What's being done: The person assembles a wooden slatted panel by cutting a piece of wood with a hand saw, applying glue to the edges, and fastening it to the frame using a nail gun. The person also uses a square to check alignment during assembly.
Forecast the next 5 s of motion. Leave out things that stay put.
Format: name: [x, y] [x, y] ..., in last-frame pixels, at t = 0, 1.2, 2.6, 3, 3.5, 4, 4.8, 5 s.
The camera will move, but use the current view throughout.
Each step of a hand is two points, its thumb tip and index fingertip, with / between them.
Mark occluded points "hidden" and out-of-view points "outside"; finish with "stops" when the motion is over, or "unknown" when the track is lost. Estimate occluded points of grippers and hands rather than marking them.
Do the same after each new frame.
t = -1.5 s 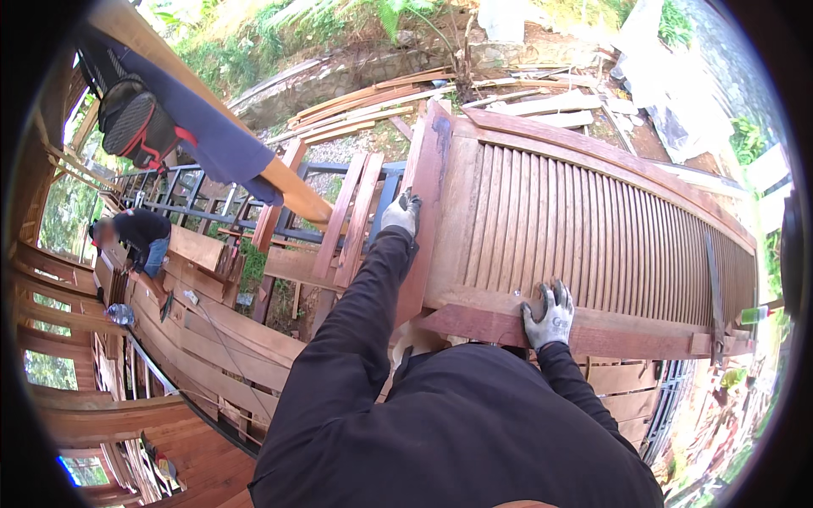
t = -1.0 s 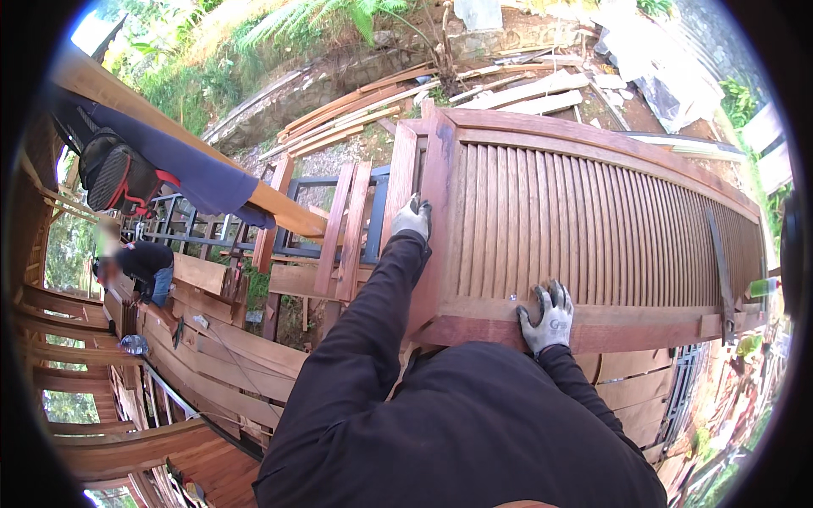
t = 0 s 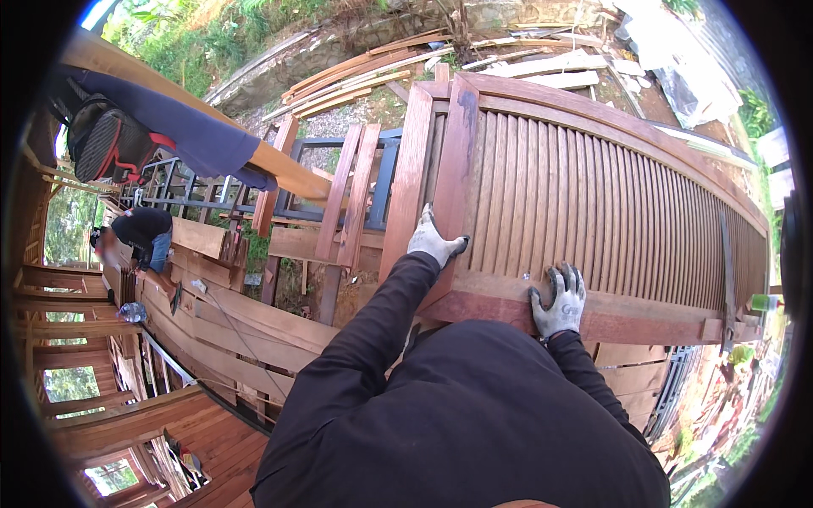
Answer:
left hand: [463, 240]/[422, 203] [472, 240]/[426, 204] [443, 292]/[433, 266] [436, 308]/[435, 276] [427, 165]/[425, 158] [464, 181]/[442, 158] [471, 210]/[443, 181] [470, 212]/[442, 184]
right hand: [534, 293]/[552, 270] [539, 293]/[556, 267] [553, 289]/[563, 266] [555, 294]/[565, 270] [539, 367]/[564, 370] [414, 436]/[419, 448] [417, 328]/[470, 289] [415, 322]/[470, 287]

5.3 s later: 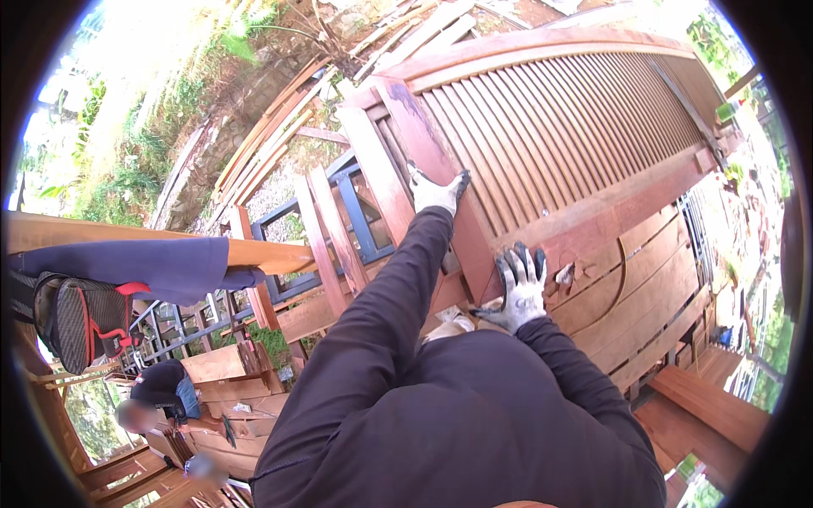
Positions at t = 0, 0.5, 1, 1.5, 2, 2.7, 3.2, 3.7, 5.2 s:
mitered reddish wooden plank: [434, 171] [431, 165] [436, 168] [432, 173] [438, 189] stops
left hand: [463, 178]/[407, 166] [461, 179]/[404, 169] [460, 175]/[402, 166] [452, 177]/[393, 168] [487, 244]/[478, 202] [499, 234]/[496, 203] [520, 228]/[496, 202] [543, 311]/[532, 300] [649, 259]/[646, 267]
right hand: [474, 313]/[504, 255] [475, 315]/[502, 260] [474, 312]/[498, 259] [573, 283]/[590, 265] [534, 387]/[540, 395] [520, 386]/[521, 392] [562, 385]/[561, 386] [589, 404]/[585, 407] [726, 144]/[723, 130]

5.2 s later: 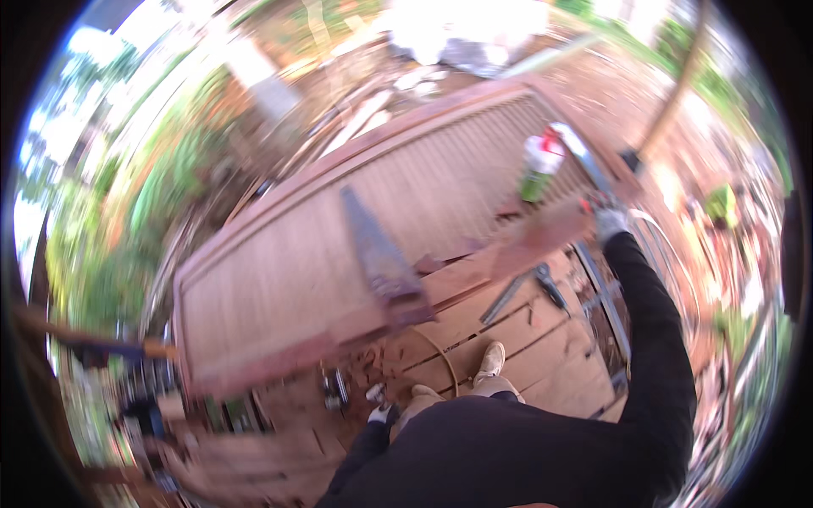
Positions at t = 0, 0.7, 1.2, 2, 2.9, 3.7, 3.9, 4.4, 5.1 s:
metal try square with orange handle: [584, 163] [595, 196] [357, 451] [225, 456] [203, 358] [192, 346] stops
left hand: [393, 405]/[398, 411] [437, 485]/[444, 487] [358, 470]/[381, 463] [248, 466]/[250, 464] [189, 365]/[191, 361] [204, 348]/[200, 337] stops
right hand: [594, 225]/[588, 201] [574, 224]/[576, 199] [374, 450]/[363, 437] [257, 472]/[254, 467] [219, 377]/[215, 363] [209, 369]/[202, 354] [209, 370]/[199, 354] [207, 371]/[199, 359] [209, 374]/[201, 365]

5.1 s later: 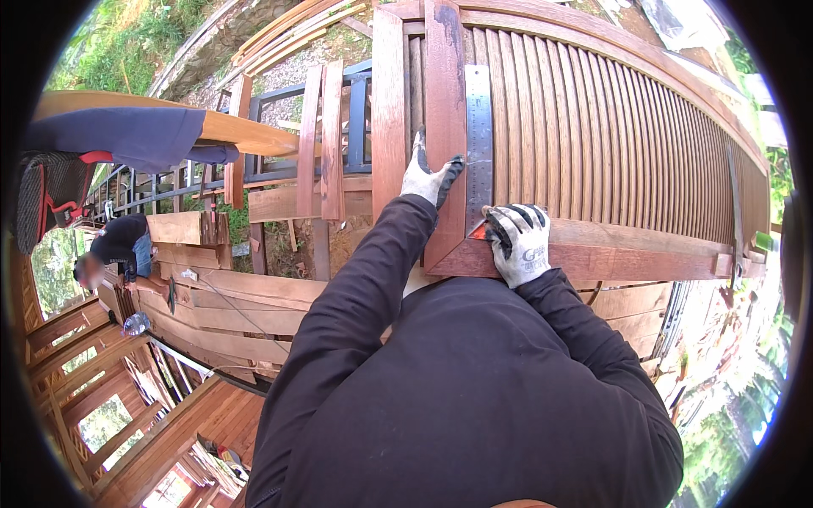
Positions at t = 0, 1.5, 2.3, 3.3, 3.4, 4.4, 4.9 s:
mitered reddish wooden plank: [445, 127] [444, 126] [445, 125] [459, 114] stops
metal try square with orange handle: [479, 159] [479, 161] [479, 163] [582, 173] [578, 166] stops
left hand: [461, 161]/[419, 133] [458, 159]/[419, 132] [459, 157]/[417, 129] [424, 138]/[407, 118] [421, 135]/[405, 116] [495, 122]/[454, 75] [642, 387]/[647, 394]
right hand: [494, 232]/[487, 210] [499, 228]/[489, 208] [523, 221]/[519, 203] [595, 226]/[612, 216] [581, 247]/[604, 237] [485, 370]/[483, 373] [570, 387]/[565, 387]

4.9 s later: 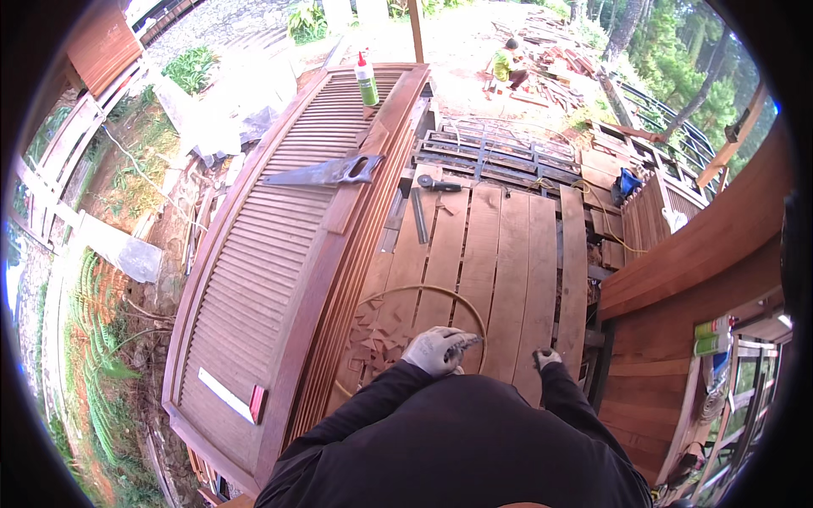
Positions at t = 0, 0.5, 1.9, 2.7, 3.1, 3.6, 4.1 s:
green and white glue bottle with red nozzle: [367, 84] [367, 84] [329, 136] [490, 444] outside [215, 488] [203, 448]
left hand: [446, 346]/[462, 334] [418, 232]/[422, 224] [430, 270]/[416, 282] [509, 455]/[487, 449] outside [289, 497]/[287, 489] [230, 462]/[224, 471]
right hand: [527, 352]/[529, 355] [501, 318]/[511, 320] [334, 155]/[327, 147] [477, 394]/[448, 432] [399, 495]/outside [254, 478]/[221, 445] [235, 426]/[223, 404]

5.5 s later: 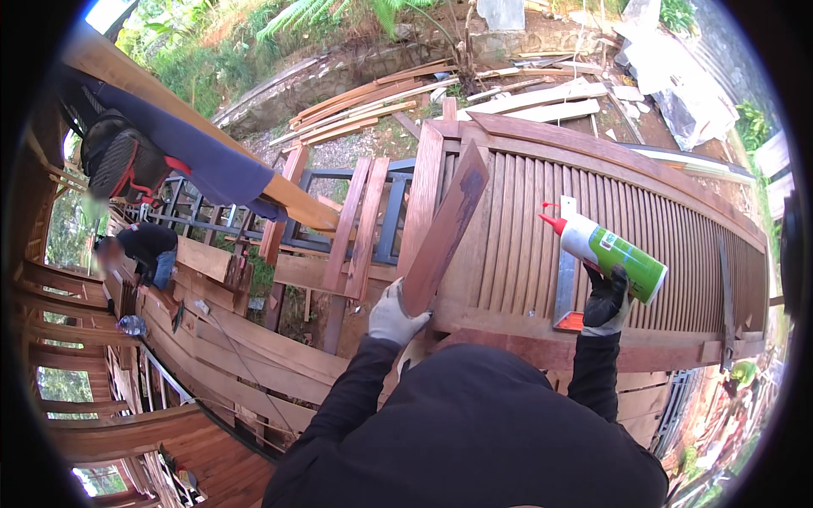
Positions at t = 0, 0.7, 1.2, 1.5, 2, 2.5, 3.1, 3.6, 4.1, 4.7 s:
mitered reddish wooden plank: [445, 231] [407, 255] stops
green and white glue bottle with red nozzle: [611, 257] [525, 107] [501, 97] [503, 97] [503, 97] [516, 99] [506, 118] [517, 128] [508, 153] [518, 176]
left hand: [427, 313]/[398, 278] [427, 316]/[395, 300] stops
right hand: [617, 270]/[625, 250] [517, 115]/[530, 98] [491, 101]/[504, 88] [491, 101]/[504, 89] [490, 100]/[502, 89] [504, 103]/[517, 91] [493, 124]/[507, 108] [506, 136]/[517, 121] [497, 165]/[508, 145] [510, 188]/[524, 161]

